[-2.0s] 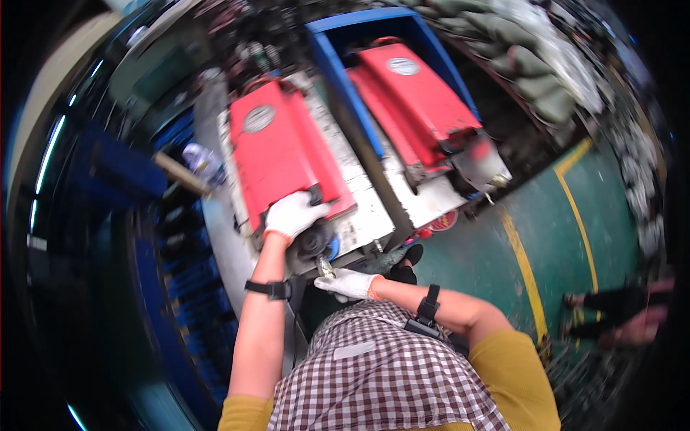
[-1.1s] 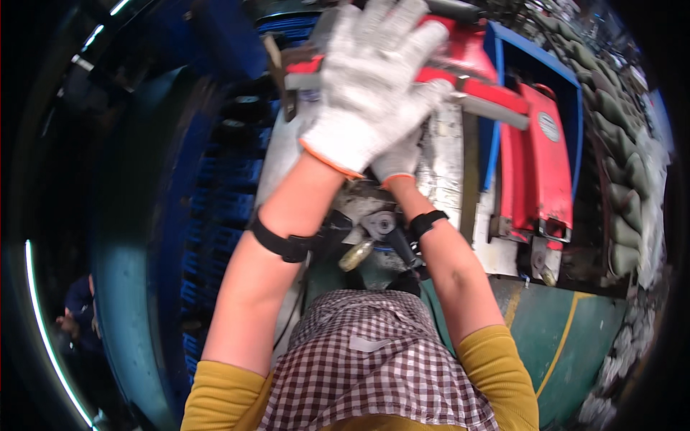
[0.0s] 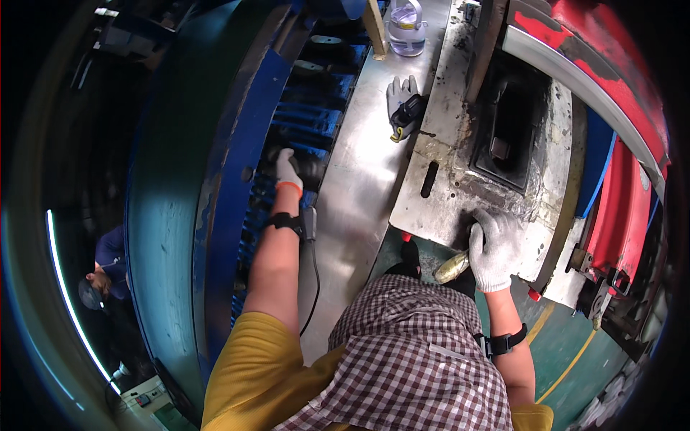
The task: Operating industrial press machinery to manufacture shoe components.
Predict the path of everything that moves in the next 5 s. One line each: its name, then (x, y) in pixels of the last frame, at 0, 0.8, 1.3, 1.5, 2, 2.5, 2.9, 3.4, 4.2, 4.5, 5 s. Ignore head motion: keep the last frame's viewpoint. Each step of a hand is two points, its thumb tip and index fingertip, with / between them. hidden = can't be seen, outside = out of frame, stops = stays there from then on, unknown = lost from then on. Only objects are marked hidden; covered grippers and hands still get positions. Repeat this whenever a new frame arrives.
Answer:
red press lid with black handle: (598, 75) (598, 75) (598, 75) (598, 75) (598, 75) (598, 75) (598, 75) (598, 75) (598, 75) (598, 75) (603, 90)
black shoe on green last: (302, 167) (282, 143) stops
black shoe on green last: hidden hidden hidden hidden (247, 275) (242, 271) (249, 272) (247, 265) (456, 172) (532, 112) (517, 98)
left hand: (287, 148)/(290, 151) (336, 190)/(326, 182) (470, 220)/(480, 196) (490, 230)/(503, 211) (264, 260)/(254, 276) (226, 269)/(233, 268) (244, 272)/(251, 271) (249, 268)/(255, 266) (427, 215)/(424, 175) (453, 170)/(412, 85) unknown
right hand: (478, 226)/(480, 210) (475, 224)/(476, 212) (497, 235)/(502, 221) (562, 258)/(569, 247) (482, 234)/(482, 218) (490, 231)/(494, 212) (489, 238)/(491, 218) (488, 237)/(488, 217) (453, 222)/(483, 169) (507, 120)/(529, 98) (489, 117)/(514, 103)

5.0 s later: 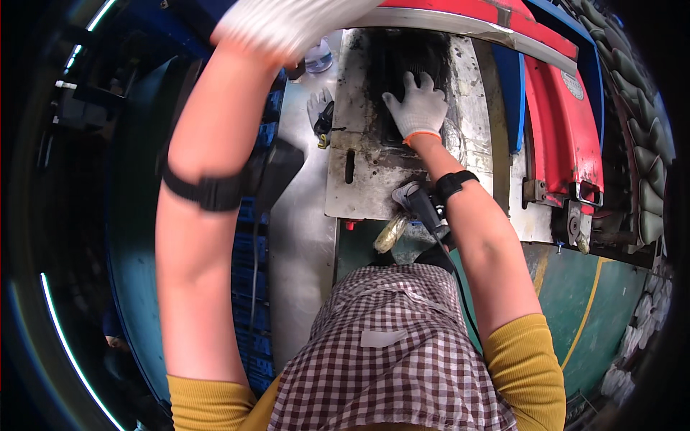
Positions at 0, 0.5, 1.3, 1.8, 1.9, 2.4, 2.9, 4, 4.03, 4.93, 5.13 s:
red press lid with black handle: (447, 16) (428, 80) (409, 83) (415, 86) stops
red press lid with black handle: (563, 129) (563, 129) (563, 129) (563, 129) (563, 129) (560, 117) (605, 115) (574, 50) stops
latch lever with brass-colored handle: (390, 233) (390, 233) (436, 224) (456, 228) stops
latch lever with brass-colored handle: (582, 242) (582, 242) (582, 242) (584, 231) (577, 241) (557, 253) stops
black shoe on green last: hidden hidden hidden hidden hidden hidden hidden (320, 209) (303, 209) (234, 191) (230, 192)
left hand: outside (486, 81)/(452, 79) (444, 171)/(424, 162) (477, 151)/(477, 142) (532, 174)/(532, 163) (576, 212)/(589, 201) (652, 139)/(655, 134) (322, 229)/(327, 208) (308, 227)/(311, 211) (224, 201)/(225, 207) (226, 260)/(216, 278)
right hand: (390, 97)/(410, 77) (451, 242)/(449, 243) (441, 229)/(425, 239) (587, 226)/(590, 223) (581, 234)/(579, 233) (549, 256)/(548, 262) (544, 153)/(558, 140) (414, 234)/(402, 188) (416, 226)/(406, 188) (438, 212)/(431, 188) (441, 211)/(436, 188)

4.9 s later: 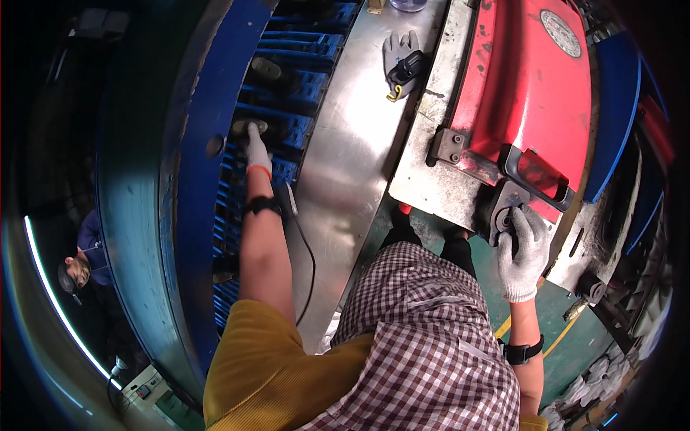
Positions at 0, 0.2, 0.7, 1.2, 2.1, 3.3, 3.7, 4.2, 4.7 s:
red press lid with black handle: hidden hidden hidden hidden hidden (653, 202) (628, 188) (617, 179) (625, 187)
latch lever with brass-colored handle: (575, 309) (575, 309) (575, 309) (575, 309) (575, 309) (575, 309) (575, 309) (584, 303) (590, 299)
black shoe on green last: (224, 269) (224, 269) (233, 270) (254, 267) (632, 218) (608, 228) hidden hidden hidden
left hand: (240, 134)/(239, 139) (231, 202)/(216, 221) (222, 263)/(232, 260) (250, 286)/(261, 269) (639, 271)/(647, 174) unknown
right hand: (507, 236)/(515, 211) (510, 235)/(518, 212) (520, 232)/(526, 207) (510, 234)/(517, 211) (619, 226)/(635, 217) (615, 241)/(623, 238) (565, 298)/(558, 290) (583, 304)/(573, 295) (604, 296)/(604, 289)

